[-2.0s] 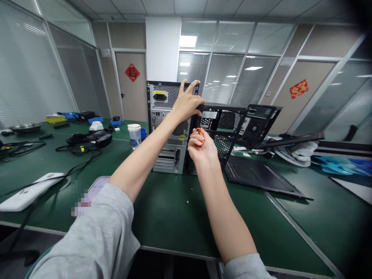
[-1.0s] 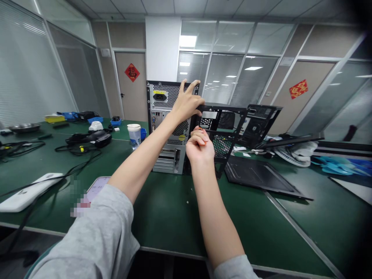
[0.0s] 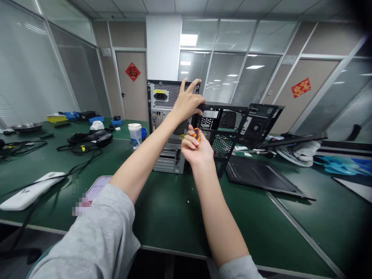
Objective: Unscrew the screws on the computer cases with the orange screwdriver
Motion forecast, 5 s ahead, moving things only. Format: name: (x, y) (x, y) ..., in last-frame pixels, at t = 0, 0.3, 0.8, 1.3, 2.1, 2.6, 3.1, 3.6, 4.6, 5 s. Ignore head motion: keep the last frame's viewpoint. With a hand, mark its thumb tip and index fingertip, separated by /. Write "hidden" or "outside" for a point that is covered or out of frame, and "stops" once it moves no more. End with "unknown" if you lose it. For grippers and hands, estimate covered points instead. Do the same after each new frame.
orange and black screwdriver: (197, 135) (200, 138) (201, 137) (203, 136) (202, 134) (203, 134) (202, 134) (203, 137) (206, 138) (206, 139)
right hand: (196, 130)/(195, 127) (198, 131)/(201, 134) (197, 129)/(202, 133) (199, 129)/(206, 134) (201, 130)/(205, 137) (202, 128)/(206, 137) (199, 129)/(204, 136) (199, 131)/(199, 129) (202, 130)/(205, 128) (202, 130)/(207, 129)

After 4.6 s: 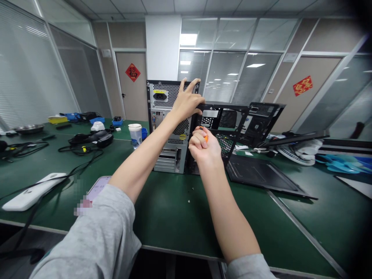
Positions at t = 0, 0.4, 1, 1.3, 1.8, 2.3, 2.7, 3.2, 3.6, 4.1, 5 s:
orange and black screwdriver: (205, 137) (206, 139) (203, 132) (202, 131) (199, 131) (204, 137) (198, 140) (199, 139) (201, 137) (205, 136) (204, 135)
right hand: (201, 129)/(204, 128) (202, 129)/(207, 128) (200, 130)/(209, 128) (201, 131)/(210, 127) (197, 128)/(198, 122) (200, 131)/(207, 135) (194, 132)/(198, 133) (196, 131)/(199, 134) (198, 129)/(202, 133) (201, 127)/(206, 133) (202, 130)/(207, 135)

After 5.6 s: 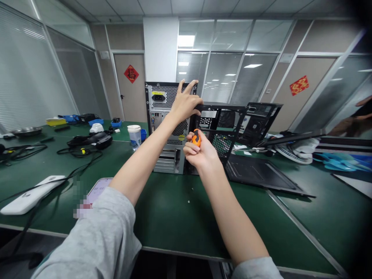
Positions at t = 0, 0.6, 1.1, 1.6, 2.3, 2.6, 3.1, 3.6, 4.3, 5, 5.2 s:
right hand: (197, 131)/(195, 134) (186, 137)/(192, 137) (189, 137)/(197, 142) (191, 132)/(201, 143) (192, 128)/(197, 138) (192, 128)/(198, 138) (195, 128)/(200, 136) (192, 127)/(195, 133) (192, 133)/(197, 134) (187, 142)/(193, 139) (189, 141)/(196, 140)

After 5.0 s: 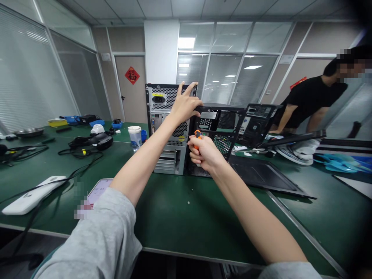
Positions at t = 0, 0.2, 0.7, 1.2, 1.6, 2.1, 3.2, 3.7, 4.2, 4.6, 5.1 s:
right hand: (187, 143)/(193, 141) (189, 143)/(196, 141) (190, 136)/(199, 140) (193, 131)/(199, 134) (194, 131)/(198, 132) (196, 131)/(199, 129) (199, 131)/(197, 138) (190, 142)/(201, 140) (192, 140)/(200, 140) (191, 137)/(198, 139) (190, 135)/(198, 140)

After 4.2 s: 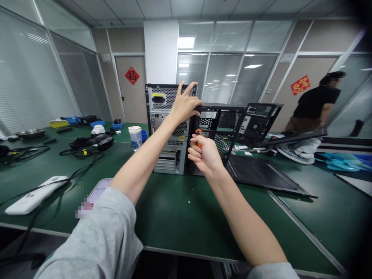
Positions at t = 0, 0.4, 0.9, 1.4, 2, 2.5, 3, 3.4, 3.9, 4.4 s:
right hand: (191, 139)/(199, 139) (190, 136)/(198, 138) (189, 135)/(198, 140) (189, 135)/(196, 138) (189, 132)/(198, 140) (195, 128)/(201, 137) (197, 132)/(201, 131) (195, 130)/(196, 128) (192, 141)/(202, 142) (190, 147)/(191, 143)

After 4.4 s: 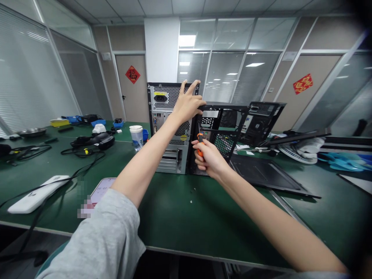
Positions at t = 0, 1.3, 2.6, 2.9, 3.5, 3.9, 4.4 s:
orange and black screwdriver: (201, 144) (201, 140) (209, 137) (208, 137) (208, 136) (209, 136) (212, 136)
right hand: (193, 147)/(194, 143) (193, 136)/(204, 143) (206, 128)/(210, 139) (206, 128)/(209, 139) (215, 134)/(212, 137) (212, 131)/(213, 131) (209, 127)/(213, 126)

